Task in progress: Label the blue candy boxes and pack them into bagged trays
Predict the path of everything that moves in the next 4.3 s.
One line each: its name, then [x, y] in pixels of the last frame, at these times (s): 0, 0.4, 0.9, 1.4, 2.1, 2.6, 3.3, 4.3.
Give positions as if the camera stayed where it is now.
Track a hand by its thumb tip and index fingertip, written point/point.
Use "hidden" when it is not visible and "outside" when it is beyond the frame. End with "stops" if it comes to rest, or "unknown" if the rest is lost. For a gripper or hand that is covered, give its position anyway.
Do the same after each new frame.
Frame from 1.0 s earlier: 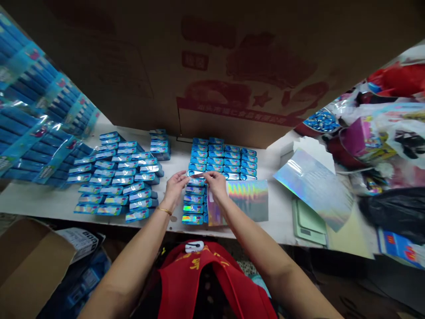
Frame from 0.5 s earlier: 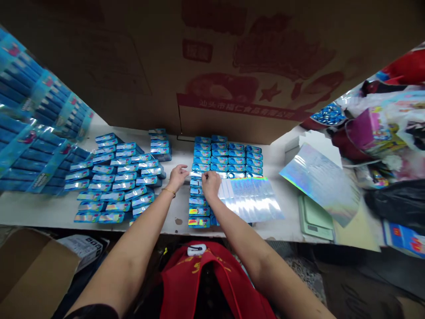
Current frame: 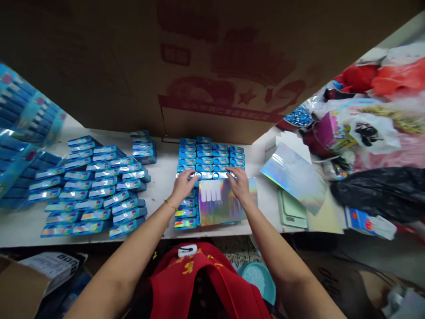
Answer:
holographic label strip: hidden hidden [218, 174] [191, 175] [182, 169] [186, 169] hidden hidden
left hand: [196, 176]/[195, 171] [212, 183]/[211, 185] [202, 172]/[203, 171] [189, 179]/[183, 169] [176, 167]/[173, 162] [176, 167]/[175, 163] [215, 184]/[211, 188] [178, 162]/[174, 157]
right hand: [227, 173]/[224, 170] [223, 186]/[219, 182] [225, 169]/[223, 173] [197, 169]/[198, 172] [190, 168]/[188, 170] [200, 170]/[194, 167] [229, 187]/[224, 184] [191, 160]/[190, 163]

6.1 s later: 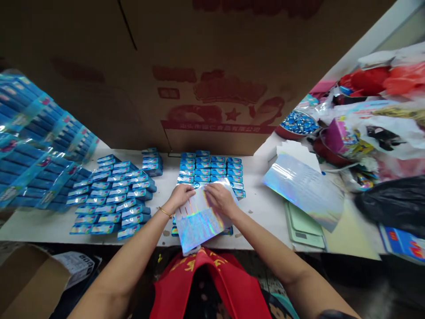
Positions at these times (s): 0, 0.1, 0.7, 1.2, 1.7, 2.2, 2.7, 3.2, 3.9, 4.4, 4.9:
holographic sticker sheet: [202, 216] [201, 215] [190, 208] [187, 206] [187, 206] [187, 206] [188, 206] [189, 202] [189, 201] [183, 200] [183, 200]
holographic label strip: hidden hidden hidden [183, 174] [184, 166] [185, 165] hidden hidden hidden hidden hidden
holographic label strip: hidden hidden hidden hidden hidden hidden hidden hidden [195, 174] [182, 166] [183, 160]
left hand: [196, 192]/[196, 194] [193, 191]/[194, 193] [182, 185]/[185, 184] [177, 174]/[178, 171] [178, 164]/[178, 161] [177, 168]/[177, 170] [188, 186]/[188, 189] [187, 184]/[189, 186] [188, 182]/[190, 182] [177, 162]/[179, 164] [178, 157]/[177, 155]
right hand: [207, 193]/[202, 189] [202, 191]/[197, 186] [199, 182]/[198, 185] [189, 173]/[190, 176] [190, 164]/[189, 167] [196, 165]/[194, 164] [199, 190]/[194, 186] [196, 175]/[194, 173] [200, 173]/[199, 175] [186, 163]/[190, 166] [188, 158]/[188, 161]

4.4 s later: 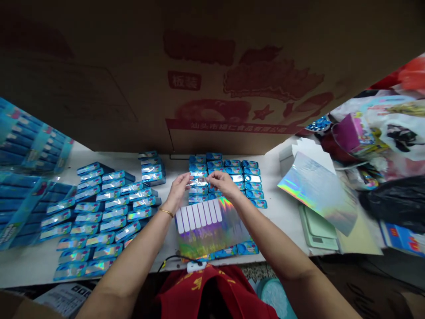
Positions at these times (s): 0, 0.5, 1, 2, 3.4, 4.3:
holographic sticker sheet: [210, 227] [210, 227] [210, 227] [215, 225] [257, 194] [257, 194]
holographic label strip: [199, 180] [193, 167] [197, 167] hidden hidden hidden
holographic label strip: hidden hidden hidden [225, 198] [194, 159] hidden
left hand: [191, 175]/[191, 174] [187, 164]/[184, 160] [186, 167]/[183, 164] [207, 200]/[205, 204] [188, 163]/[189, 157] [216, 251]/[212, 214]
right hand: [206, 178]/[210, 181] [200, 165]/[199, 168] [205, 164]/[204, 161] [229, 195]/[227, 197] [202, 161]/[197, 157] [234, 234]/[232, 211]

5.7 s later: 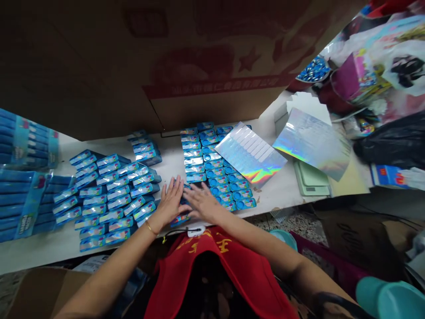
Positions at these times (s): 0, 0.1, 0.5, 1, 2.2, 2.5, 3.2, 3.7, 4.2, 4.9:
holographic sticker sheet: [250, 155] [250, 155] [250, 155] [250, 155] [246, 155] [252, 155] [245, 177] [244, 159] [242, 156] [242, 156]
long row of blue candy boxes: [193, 154] [193, 154] [191, 159] [176, 157] [166, 157] stops
holographic label strip: hidden hidden hidden hidden hidden hidden hidden hidden [251, 177] [222, 209]
left hand: [190, 204]/[185, 181] [195, 188]/[188, 166] [202, 141]/[196, 129] [185, 140]/[186, 131] [210, 140]/[207, 128] [241, 150]/[240, 136] [252, 141]/[249, 145] [252, 136]/[250, 140] [247, 178]/[243, 170] [217, 210]/[212, 204]
right hand: [189, 209]/[184, 193] [198, 191]/[195, 174] [195, 182]/[193, 157] [180, 182]/[177, 158] [254, 139]/[262, 127] [275, 151]/[272, 155] [274, 142]/[268, 135] [289, 145]/[284, 147] [270, 175]/[266, 177] [232, 207]/[232, 209]

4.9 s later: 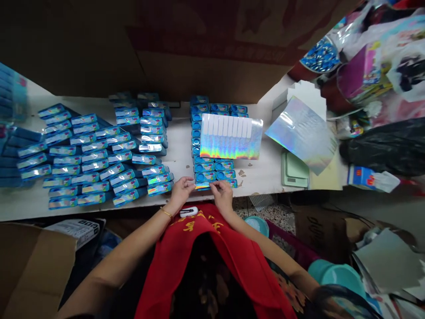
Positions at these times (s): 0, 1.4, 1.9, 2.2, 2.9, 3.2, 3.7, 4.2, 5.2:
holographic label strip: hidden hidden hidden [267, 126] [207, 170] [200, 175] [202, 177] hidden hidden
left hand: [195, 185]/[192, 180] [225, 156]/[229, 144] [227, 151]/[227, 140] [227, 152]/[227, 140] [203, 173]/[198, 165] [194, 175]/[188, 169] [196, 178]/[191, 173] [219, 149]/[220, 137] [229, 143]/[226, 133]
right hand: [211, 184]/[211, 187] [252, 122]/[251, 115] [252, 130]/[249, 125] [274, 132]/[271, 133] [217, 171]/[217, 173] [209, 174]/[209, 177] [212, 182]/[207, 176] [261, 128]/[260, 118] [263, 142]/[261, 143]

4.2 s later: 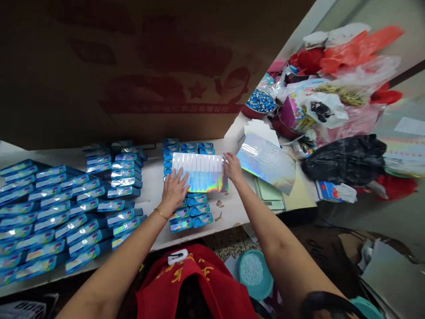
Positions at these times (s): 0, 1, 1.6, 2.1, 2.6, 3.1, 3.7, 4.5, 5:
holographic sticker sheet: [199, 173] [199, 175] [199, 176] [199, 176] [199, 176] [195, 178] [201, 187] [205, 192] [176, 232]
holographic label strip: hidden [211, 178] [172, 208] [173, 206] [177, 205] [177, 205] hidden hidden hidden
left hand: [188, 186]/[189, 174] [194, 181]/[192, 171] [164, 207]/[161, 201] [165, 206]/[165, 201] [156, 194]/[156, 189] [171, 178]/[164, 168] [165, 195]/[164, 181] [159, 204]/[166, 198] [172, 222]/[177, 213]
right hand: [226, 162]/[224, 154] [218, 180]/[218, 180] [180, 204]/[180, 205] [183, 204]/[183, 200] [224, 179]/[230, 173] [221, 182]/[223, 173] [238, 186]/[240, 170] [251, 192]/[251, 180] [191, 208]/[180, 209]

